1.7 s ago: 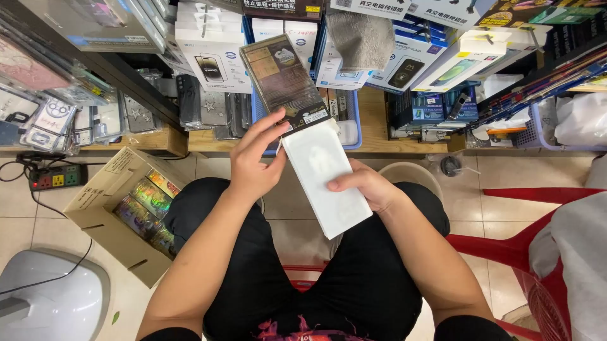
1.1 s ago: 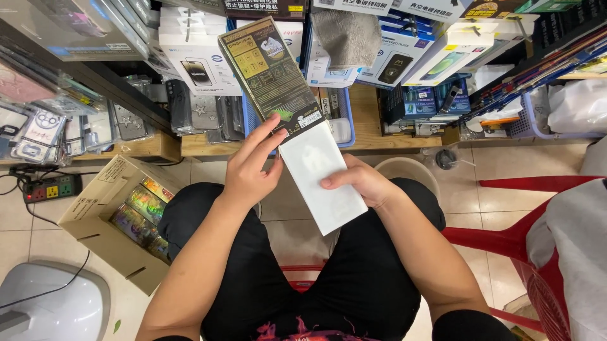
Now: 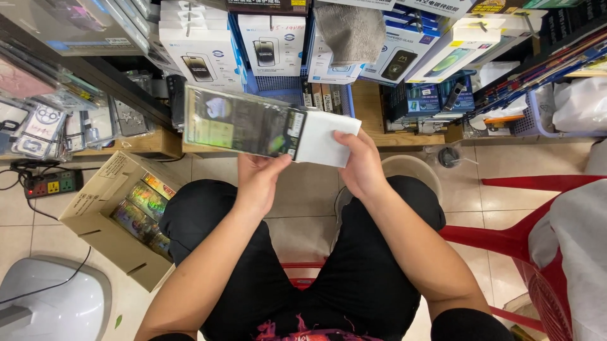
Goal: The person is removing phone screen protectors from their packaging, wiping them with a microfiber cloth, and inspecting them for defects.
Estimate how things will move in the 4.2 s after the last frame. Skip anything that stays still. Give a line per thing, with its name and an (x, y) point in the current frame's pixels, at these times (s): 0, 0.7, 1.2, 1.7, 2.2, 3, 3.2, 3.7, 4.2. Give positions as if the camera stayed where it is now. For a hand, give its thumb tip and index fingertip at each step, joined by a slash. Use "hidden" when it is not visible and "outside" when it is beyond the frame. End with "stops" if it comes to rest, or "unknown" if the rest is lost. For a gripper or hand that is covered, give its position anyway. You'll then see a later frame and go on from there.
holographic screen protector box labeled 16 PRO MAX: (244, 124) (264, 142) (266, 143) (260, 134) (269, 136) (266, 141) (266, 142) (277, 182) (318, 170)
left hand: (292, 157)/(268, 132) (299, 166)/(291, 148) (302, 166)/(293, 145) (286, 163)/(284, 152) (284, 161)/(287, 160) (302, 167)/(289, 147) (303, 171)/(287, 152) (317, 182)/(289, 143) (286, 179)/(309, 123)
right hand: (335, 133)/(329, 121) (338, 137)/(333, 124) (328, 145)/(327, 131) (314, 160)/(313, 141) (318, 155)/(346, 109) (330, 140)/(337, 130) (330, 141)/(329, 136) (312, 146)/(313, 138) (332, 142)/(311, 127)

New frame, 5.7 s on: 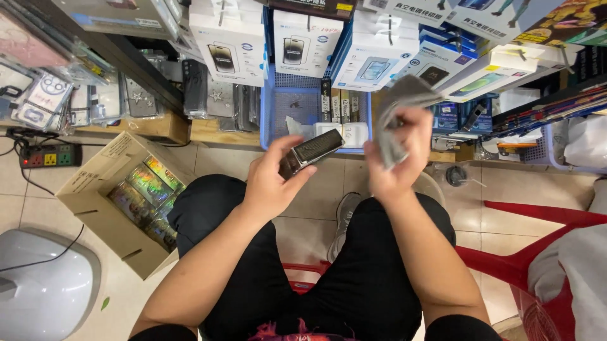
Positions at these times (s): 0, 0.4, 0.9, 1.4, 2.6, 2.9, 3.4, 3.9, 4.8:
holographic screen protector box labeled 16 PRO MAX: (311, 153) (297, 173) (288, 179) hidden (290, 176) (301, 171) (290, 174) (288, 164) (294, 185)
gray microfiber cloth: (400, 116) (315, 159) (307, 153) (308, 156) (316, 153) (330, 150) (318, 153) (337, 137) (341, 156)
left hand: (312, 169)/(299, 139) (312, 172)/(305, 155) (303, 168)/(295, 170) (303, 171)/(297, 171) (305, 169)/(299, 157) (311, 169)/(304, 153) (310, 173)/(294, 162) (274, 136)/(277, 126) (271, 139)/(294, 121)
right hand: (365, 144)/(384, 142) (325, 179)/(310, 131) (312, 208)/(296, 157) (309, 210)/(290, 162) (316, 198)/(298, 158) (343, 176)/(320, 144) (316, 196)/(297, 157) (347, 157)/(334, 124) (378, 155)/(343, 117)

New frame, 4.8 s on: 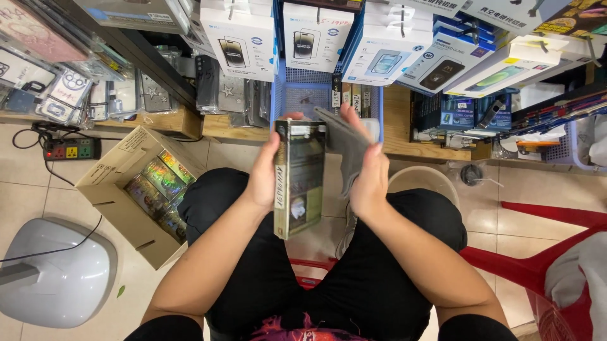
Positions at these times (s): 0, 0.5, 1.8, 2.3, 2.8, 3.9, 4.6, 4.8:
holographic screen protector box labeled 16 PRO MAX: (299, 177) (301, 206) (292, 183) (295, 178) (309, 206) (293, 166) (316, 196) (301, 179)
gray microfiber cloth: (345, 147) (319, 150) (310, 159) (330, 165) (324, 141) (325, 158) (348, 143) (346, 152)
left hand: (276, 131)/(300, 113) (301, 139)/(326, 123) (270, 125)/(273, 120) (268, 126)/(281, 123) (315, 161)/(321, 138) (279, 140)/(268, 101) (321, 159)/(326, 137) (294, 148)/(299, 143)
right hand: (383, 147)/(349, 109) (307, 191)/(298, 141) (321, 218)/(295, 163) (360, 177)/(320, 125) (330, 175)/(329, 123) (342, 194)/(323, 138) (377, 144)/(354, 107) (380, 169)/(343, 116)

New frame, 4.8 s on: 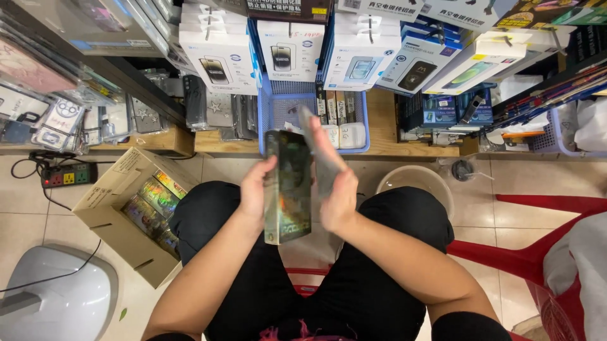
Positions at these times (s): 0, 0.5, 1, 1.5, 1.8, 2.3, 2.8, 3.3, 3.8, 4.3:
holographic screen protector box labeled 16 PRO MAX: (287, 187) (294, 212) (253, 159) (292, 194) (291, 203) (290, 209) (221, 156) (281, 156) (98, 255) (143, 234)
gray microfiber cloth: (320, 156) (291, 153) (265, 200) (307, 153) (304, 166) (310, 174) (316, 177) (331, 172) (359, 179) (374, 181)
left hand: (277, 157)/(284, 152) (277, 166)/(311, 155) (215, 139)/(237, 110) (294, 198)/(295, 144) (302, 206)/(298, 167) (301, 196)/(302, 177) (165, 154)/(173, 118) (258, 177)/(215, 136) (95, 264)/(76, 268) (149, 245)/(138, 245)
right hand: (353, 170)/(314, 122) (303, 169)/(290, 122) (254, 252)/(237, 209) (332, 170)/(300, 131) (332, 202)/(288, 167) (327, 193)/(291, 168) (314, 139)/(325, 149) (318, 130)/(317, 125) (364, 144)/(352, 135) (385, 143)/(369, 140)

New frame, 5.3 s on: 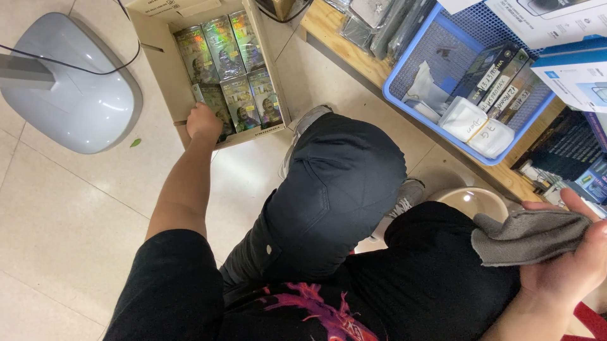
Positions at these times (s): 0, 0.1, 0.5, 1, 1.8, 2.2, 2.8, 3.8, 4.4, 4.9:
gray microfiber cloth: (526, 237) (525, 236) (523, 236) (522, 233) (536, 221) (543, 231) (552, 223) outside outside outside
open cardboard carton of packages: (211, 70) (211, 70) (211, 70) (211, 70) (211, 70) (224, 82) (239, 89) (246, 98) stops
left hand: (215, 122)/(201, 110) (213, 122)/(200, 110) (204, 126)/(191, 106) (211, 119)/(210, 113) (259, 102)/(257, 95) (286, 159)/(281, 126) (267, 172)/(271, 151) outside (483, 112)/(472, 99) (474, 137)/(461, 113)
right hand: (602, 227)/(562, 193) (598, 223)/(560, 192) (588, 221)/(559, 193) (588, 216)/(557, 192) outside/(581, 190) outside/(580, 206) outside/(604, 198) outside outside outside

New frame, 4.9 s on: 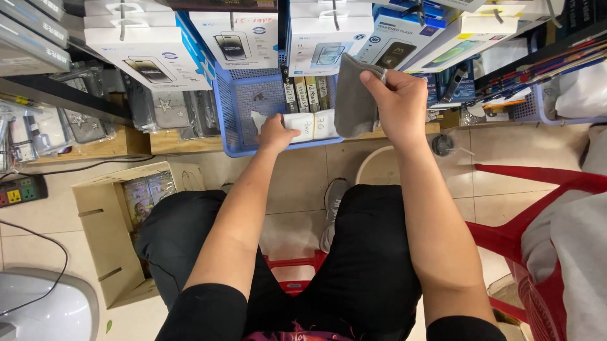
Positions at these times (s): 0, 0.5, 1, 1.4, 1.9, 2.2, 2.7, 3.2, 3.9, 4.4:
gray microfiber cloth: (356, 97) (348, 98) (341, 103) (343, 103) (354, 97) (350, 97) (346, 110) (332, 109) (259, 147) (227, 198)
rubber-banded bundle of white packets: (310, 126) (249, 97) (257, 137) (259, 132) (247, 138) (238, 142) (238, 142) (238, 142) (238, 142) hidden
black and white illustrated screen protector box: (289, 95) (289, 95) (289, 95) (289, 95) (289, 95) (287, 92) (281, 111) (261, 119) (275, 179) (205, 129)
left hand: (302, 131)/(285, 122) (240, 98)/(243, 87) (239, 149)/(245, 141) (239, 136)/(246, 132) (281, 112)/(273, 102) (302, 108)/(281, 103) (282, 116)/(273, 116) (260, 175)/(251, 114) (251, 156)/(281, 122) (145, 127)/(215, 109)
right hand: (372, 77)/(373, 86) (356, 75)/(389, 98) (345, 80)/(376, 102) (349, 78)/(353, 96) (367, 80)/(366, 87) (365, 80)/(366, 89) (354, 84)/(357, 98) (351, 82)/(349, 105) (246, 204)/(245, 121) (222, 251)/(200, 197)

